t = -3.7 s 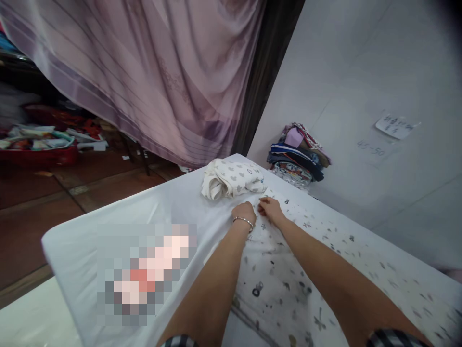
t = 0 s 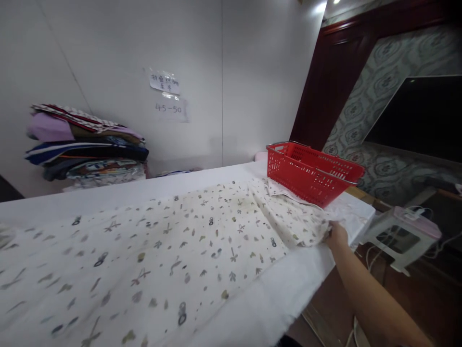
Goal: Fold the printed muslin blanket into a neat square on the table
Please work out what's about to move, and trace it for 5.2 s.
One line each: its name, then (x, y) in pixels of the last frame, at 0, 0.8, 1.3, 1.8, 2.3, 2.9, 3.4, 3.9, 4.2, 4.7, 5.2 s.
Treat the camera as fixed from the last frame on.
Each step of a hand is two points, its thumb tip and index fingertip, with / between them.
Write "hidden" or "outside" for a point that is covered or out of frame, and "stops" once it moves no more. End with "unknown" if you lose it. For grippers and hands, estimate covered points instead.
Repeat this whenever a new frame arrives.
white printed muslin blanket: hidden hidden (207, 252) (152, 263) (105, 290) (88, 297) (79, 298) (72, 303) (66, 307) (69, 306) (61, 313)

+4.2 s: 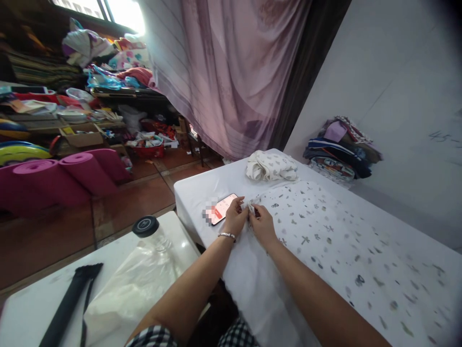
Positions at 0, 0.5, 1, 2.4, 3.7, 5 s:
white printed muslin blanket: (346, 249) (348, 251) (348, 251) (347, 250) (344, 248) (348, 259)
right hand: (252, 213)/(249, 206) (252, 214)/(252, 212) (255, 211)/(256, 212) (264, 214)/(262, 211) (256, 213)/(254, 210) outside

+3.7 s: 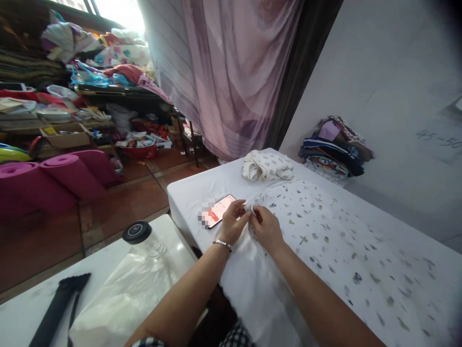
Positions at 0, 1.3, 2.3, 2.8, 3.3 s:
white printed muslin blanket: (343, 249) (346, 259) (348, 255) (346, 252) (352, 260)
left hand: (250, 214)/(245, 203) (250, 208)/(248, 197) (247, 206)/(243, 195) (249, 208)/(247, 196) (245, 206)/(240, 194)
right hand: (254, 215)/(251, 212) outside outside outside outside

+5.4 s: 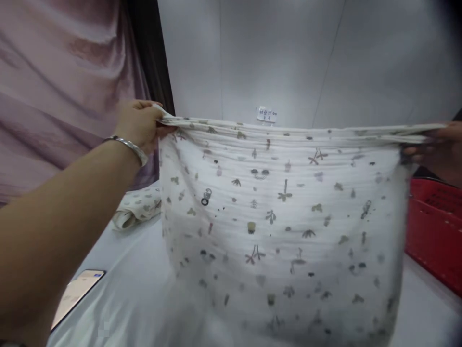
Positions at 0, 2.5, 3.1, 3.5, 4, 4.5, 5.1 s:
white printed muslin blanket: (282, 227) (270, 250) (262, 252) (262, 248) (263, 246) (257, 244) (259, 244)
left hand: (165, 109)/(165, 105) (168, 293)/(165, 283) (171, 292)/(167, 278) (242, 304)/(244, 296) (239, 297)/(242, 296) (240, 296)/(235, 269) (220, 268)/(215, 251)

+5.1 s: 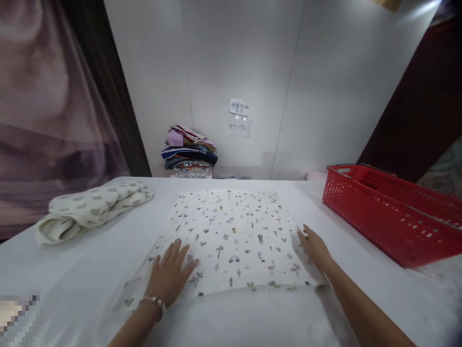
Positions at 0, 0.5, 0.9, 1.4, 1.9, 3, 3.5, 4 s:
left hand: (193, 265)/(188, 249) (183, 259)/(177, 249) (185, 240)/(176, 230) (196, 220)/(188, 213) (196, 209)/(189, 204) (185, 206)/(179, 200) (145, 283)/(140, 267) (136, 284)/(125, 279)

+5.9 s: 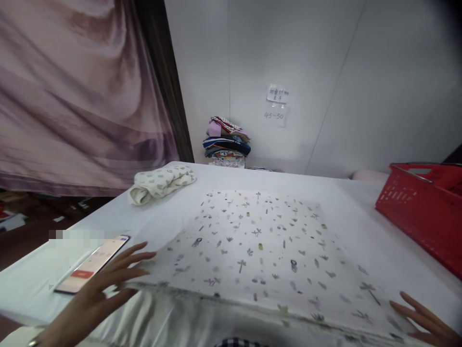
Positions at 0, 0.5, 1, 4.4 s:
white printed muslin blanket: (261, 249) (264, 235) (265, 230) (272, 235)
left hand: (133, 286)/(146, 275) (204, 197)/(201, 198) (214, 193)/(211, 196) (217, 232)/(211, 219)

